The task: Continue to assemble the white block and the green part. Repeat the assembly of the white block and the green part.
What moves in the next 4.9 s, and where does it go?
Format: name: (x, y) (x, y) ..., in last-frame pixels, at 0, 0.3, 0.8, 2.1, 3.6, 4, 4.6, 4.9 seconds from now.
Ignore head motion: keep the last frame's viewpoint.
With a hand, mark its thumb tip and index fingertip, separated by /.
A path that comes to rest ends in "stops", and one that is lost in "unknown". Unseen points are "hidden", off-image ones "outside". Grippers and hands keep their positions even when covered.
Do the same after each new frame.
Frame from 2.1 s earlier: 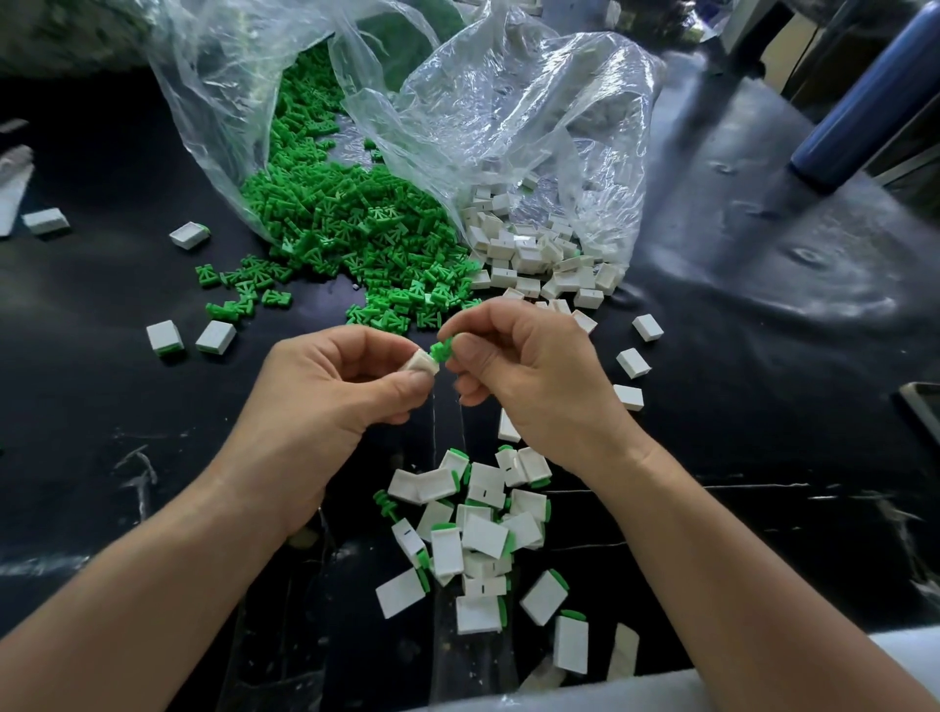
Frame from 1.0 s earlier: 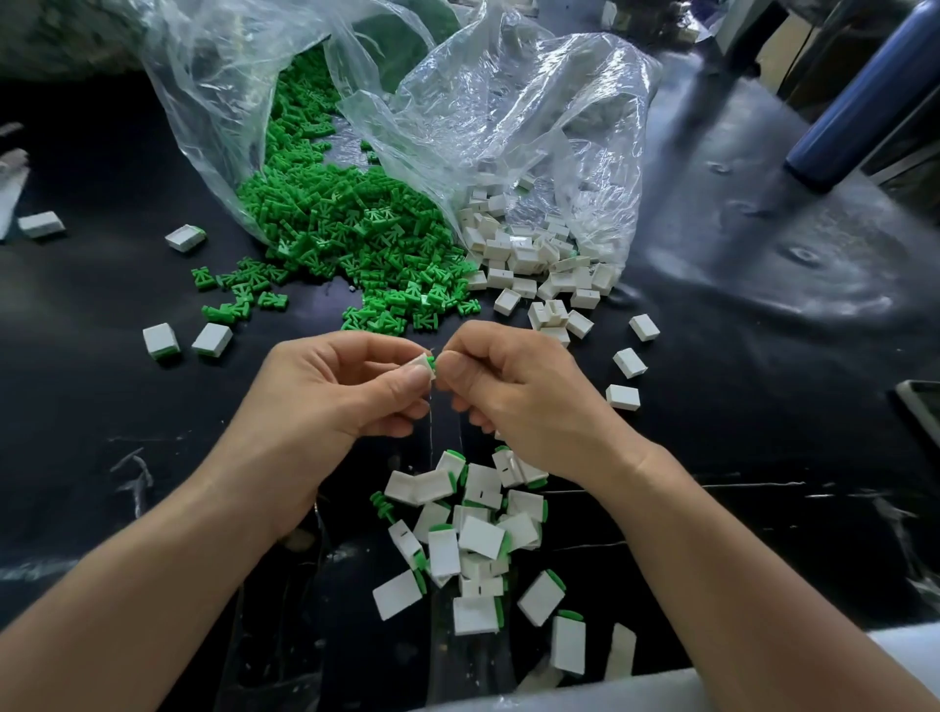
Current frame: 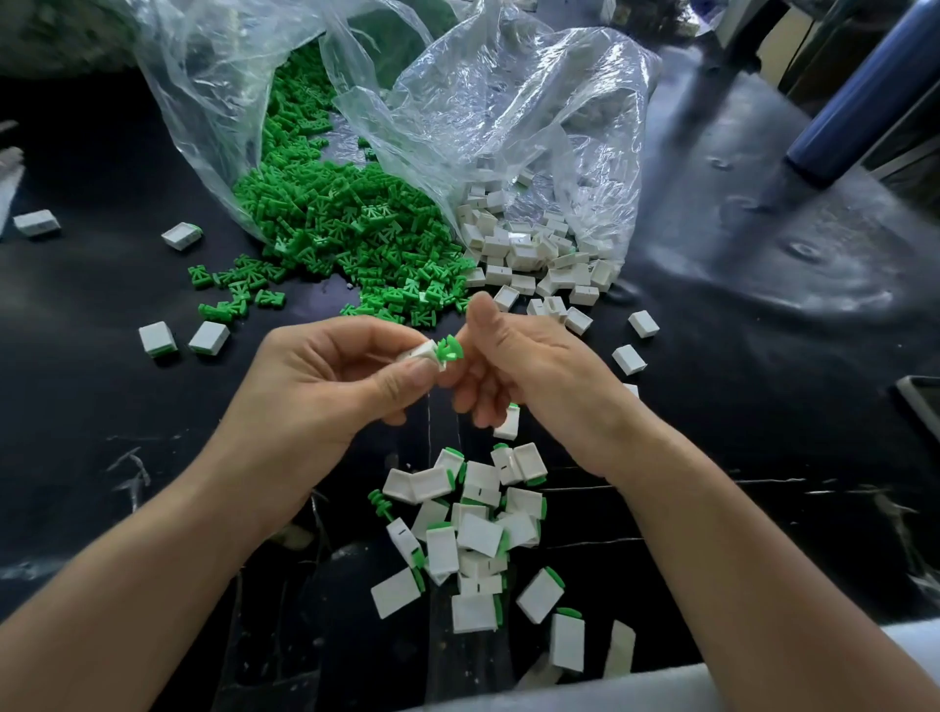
white block: (425, 354) (428, 355) hidden hidden (469, 423) (473, 469) stops
green plastic clip: (448, 349) (448, 352) hidden hidden (474, 403) hidden hidden hidden
white block: hidden hidden hidden hidden hidden hidden (549, 287) (438, 364)
left hand: (441, 376)/(452, 363) (447, 381)/(467, 360) (444, 374)/(462, 359) (422, 381)/(455, 369) (481, 433)/(495, 398) (472, 409)/(490, 396) (439, 372)/(452, 370) (440, 367)/(438, 334)
right hand: (470, 306)/(440, 389) (451, 309)/(404, 401) (425, 316)/(371, 407) (405, 337)/(372, 365) (526, 279)/(521, 307) (534, 313)/(535, 277) (550, 287)/(537, 269) (435, 346)/(436, 336)

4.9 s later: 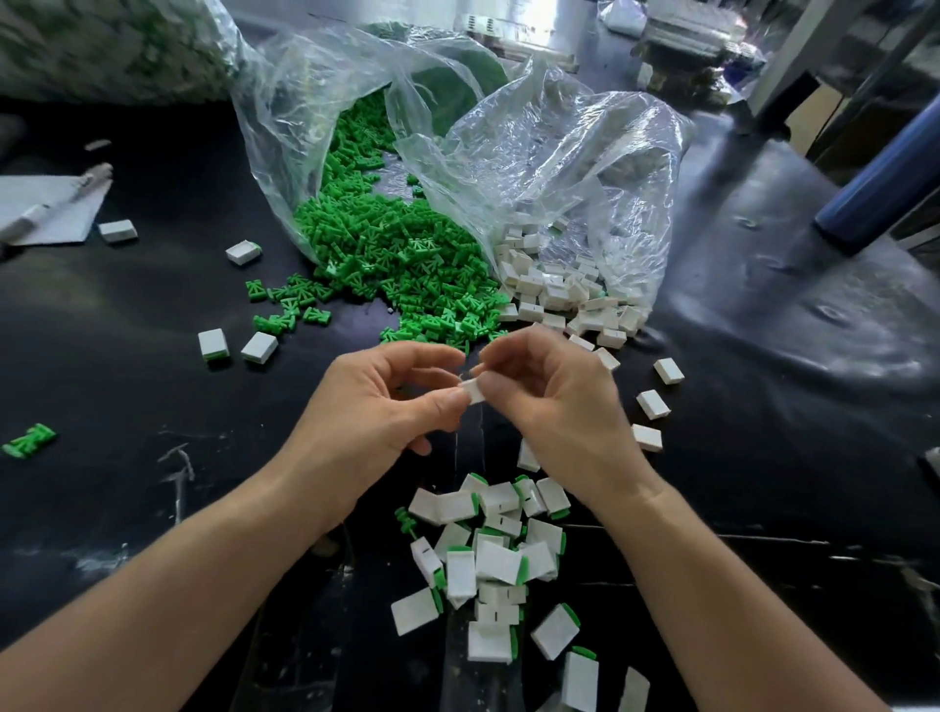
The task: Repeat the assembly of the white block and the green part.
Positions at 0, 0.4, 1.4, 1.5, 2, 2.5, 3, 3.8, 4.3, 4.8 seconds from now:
white block: (472, 391) (413, 356) (460, 385) (461, 386) (462, 391) (457, 411) (465, 391) (478, 391) (470, 406) (469, 404)
green plastic clip: (449, 381) (449, 381) (479, 372) (476, 379) (475, 388) (470, 411) (474, 389) (479, 377) hidden hidden
left hand: (473, 394)/(475, 363) (406, 360)/(420, 334) (473, 395)/(474, 388) (474, 396)/(476, 386) (476, 398)/(476, 394) (473, 422)/(472, 419) (481, 411)/(486, 401) (491, 404)/(503, 382) (470, 400)/(504, 385) (469, 400)/(501, 386)
right hand: (469, 374)/(472, 364) (472, 380)/(456, 347) (479, 371)/(463, 360) (473, 380)/(457, 367) (473, 375)/(462, 380) (463, 406)/(480, 435) (463, 386)/(483, 426) (480, 341)/(443, 426) (475, 364)/(457, 432) (452, 360)/(420, 393)

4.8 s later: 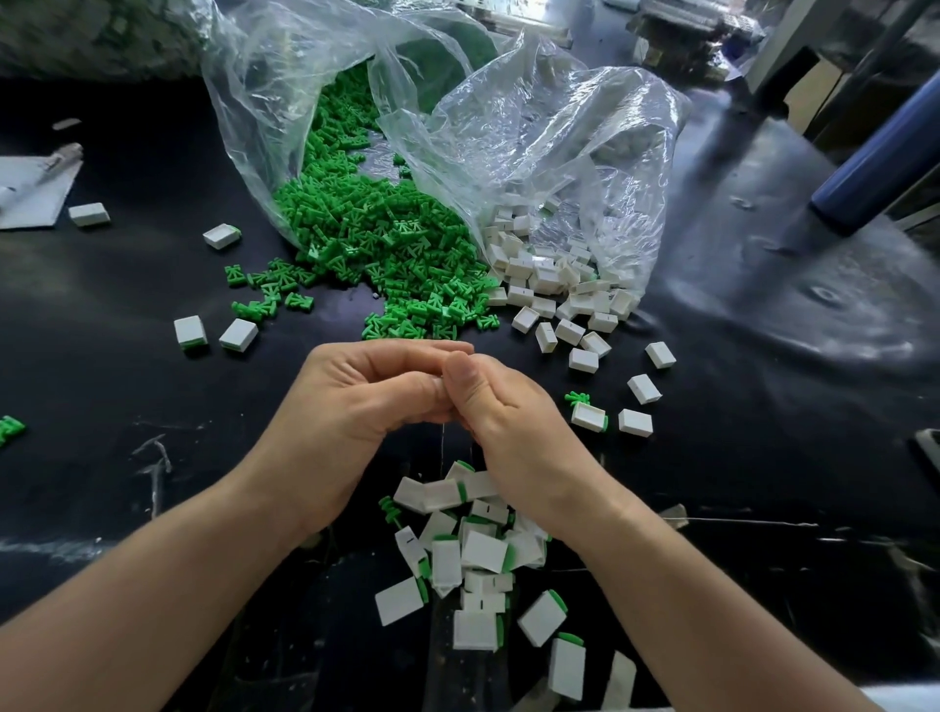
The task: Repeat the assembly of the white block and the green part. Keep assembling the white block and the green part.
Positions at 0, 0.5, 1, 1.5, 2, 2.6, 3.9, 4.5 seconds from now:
white block: (453, 391) (453, 389) (473, 406) hidden hidden hidden hidden hidden
white block: hidden hidden hidden hidden hidden (575, 324) (471, 378) (452, 391)
left hand: (453, 387)/(486, 372) (466, 395)/(493, 371) (479, 411)/(496, 390) (509, 442)/(522, 437) (507, 433)/(520, 424) (453, 394)/(466, 376) (469, 406)/(473, 348) (449, 401)/(471, 375)
right hand: (436, 346)/(405, 380) (453, 332)/(394, 367) (486, 313)/(482, 387) (433, 363)/(436, 285) (503, 354)/(483, 341) (574, 330)/(571, 300) (458, 376)/(477, 383) (491, 367)/(478, 348)

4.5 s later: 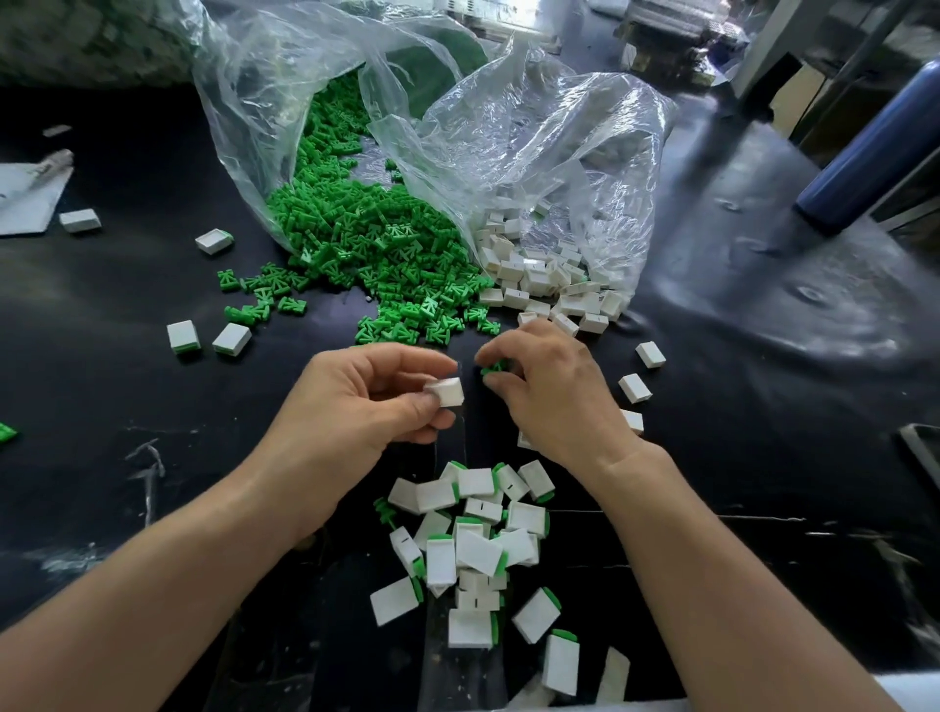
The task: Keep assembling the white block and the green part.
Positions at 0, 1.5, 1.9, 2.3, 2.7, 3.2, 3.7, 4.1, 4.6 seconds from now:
white block: (445, 392) (443, 391) (439, 388) (434, 402) (435, 389) (447, 369) (445, 384) (444, 396) hidden
green plastic clip: (495, 367) (458, 385) (452, 385) (446, 400) (448, 388) (459, 362) (448, 368) (441, 379) hidden
left hand: (442, 402)/(463, 376) (459, 402)/(458, 394) (456, 397)/(454, 390) (450, 413)/(447, 408) (458, 404)/(453, 391) (457, 389)/(465, 377) (460, 395)/(473, 380) (463, 413)/(472, 385) (442, 396)/(465, 390)
right hand: (484, 368)/(471, 350) (453, 373)/(448, 365) (447, 379)/(452, 403) (441, 395)/(455, 415) (437, 380)/(459, 413) (466, 324)/(408, 411) (450, 344)/(425, 411) (440, 352)/(405, 428) (434, 368)/(426, 416)

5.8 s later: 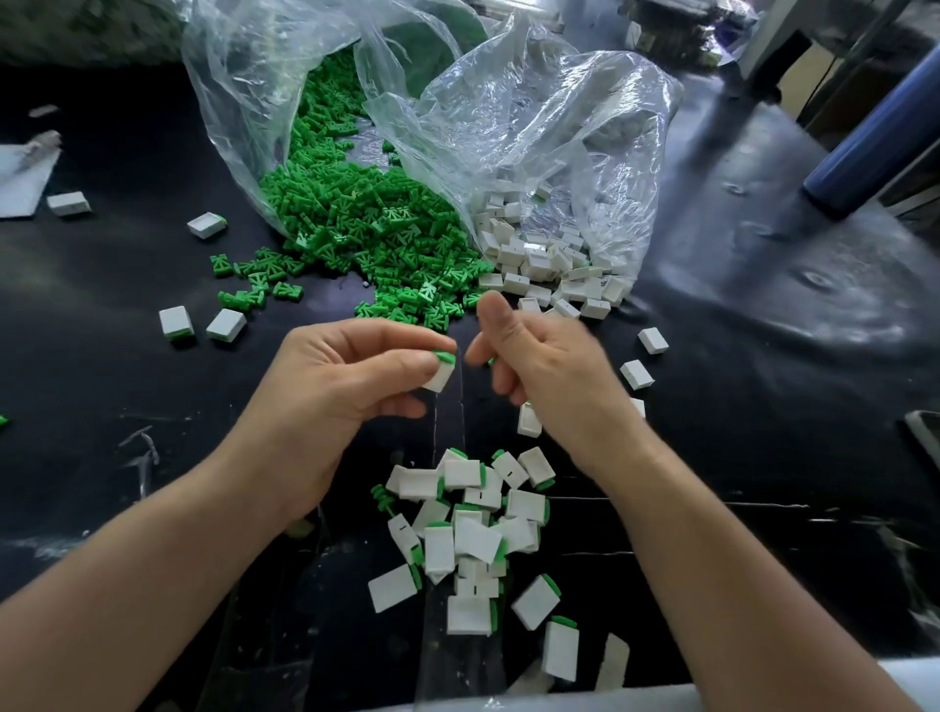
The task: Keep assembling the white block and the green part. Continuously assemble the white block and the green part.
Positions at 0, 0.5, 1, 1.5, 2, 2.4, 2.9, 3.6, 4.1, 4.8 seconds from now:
white block: (438, 374) (487, 490) stops
green plastic clip: (445, 358) (503, 506) stops
white block: (573, 340) (574, 340) (462, 356) (444, 384) (441, 380) (436, 373) (438, 370) (432, 405) (428, 426) (426, 401)
green plastic clip: (496, 349) (496, 349) (493, 353) (492, 355) (496, 345) (463, 354) (454, 365) (445, 404) (439, 424) (435, 397)
left hand: (442, 369)/(466, 355) (478, 405)/(494, 390) (450, 373)/(456, 343) (444, 398)/(459, 378) (452, 387)/(457, 378) (453, 379)/(454, 370) (450, 382)/(454, 369) (438, 415)/(448, 412) (432, 431)/(446, 434) (443, 416)/(441, 410)
right hand: (477, 291)/(465, 371) (557, 335)/(573, 326) (457, 367)/(457, 341) (491, 343)/(486, 312) (490, 347)/(501, 342) (463, 348)/(446, 341) (450, 359)/(449, 374) (443, 397)/(463, 408) (435, 417)/(450, 426) (435, 390)/(458, 408)

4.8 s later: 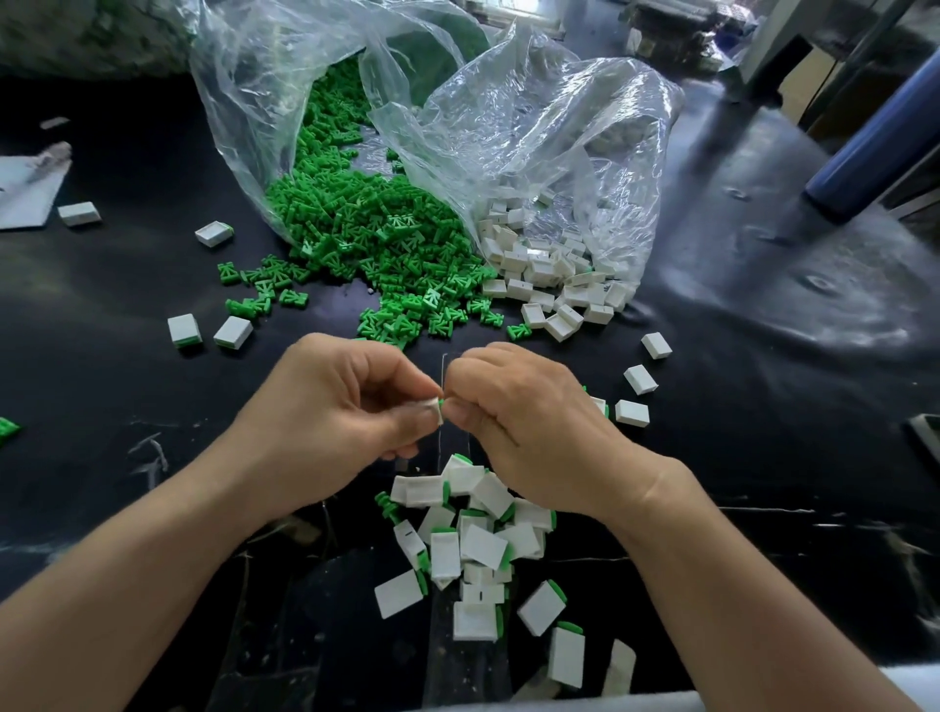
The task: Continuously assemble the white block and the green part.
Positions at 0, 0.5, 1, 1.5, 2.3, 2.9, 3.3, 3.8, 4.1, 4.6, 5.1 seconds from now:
white block: (432, 407) (442, 366) (452, 380) (449, 375) (436, 390) (447, 380) hidden hidden hidden (459, 380) (455, 396)
green plastic clip: (442, 404) (462, 360) (459, 373) (450, 371) (436, 367) (444, 363) hidden hidden hidden (463, 360) hidden
left hand: (449, 422)/(447, 415) (449, 386)/(462, 364) (453, 389)/(471, 368) (461, 389)/(487, 379) (442, 380)/(459, 384) (440, 386)/(463, 379) (445, 397)/(469, 387) (436, 392)/(465, 385) (436, 390)/(466, 384) (471, 398)/(489, 373) (461, 404)/(460, 363)
right hand: (440, 396)/(463, 414) (483, 314)/(425, 395) (460, 325)/(408, 406) (441, 327)/(400, 401) (430, 334)/(422, 423) (452, 334)/(425, 407) (432, 345)/(411, 396) (423, 350)/(397, 383) (423, 347)/(396, 391) (462, 309)/(447, 421) (443, 357)/(447, 383)

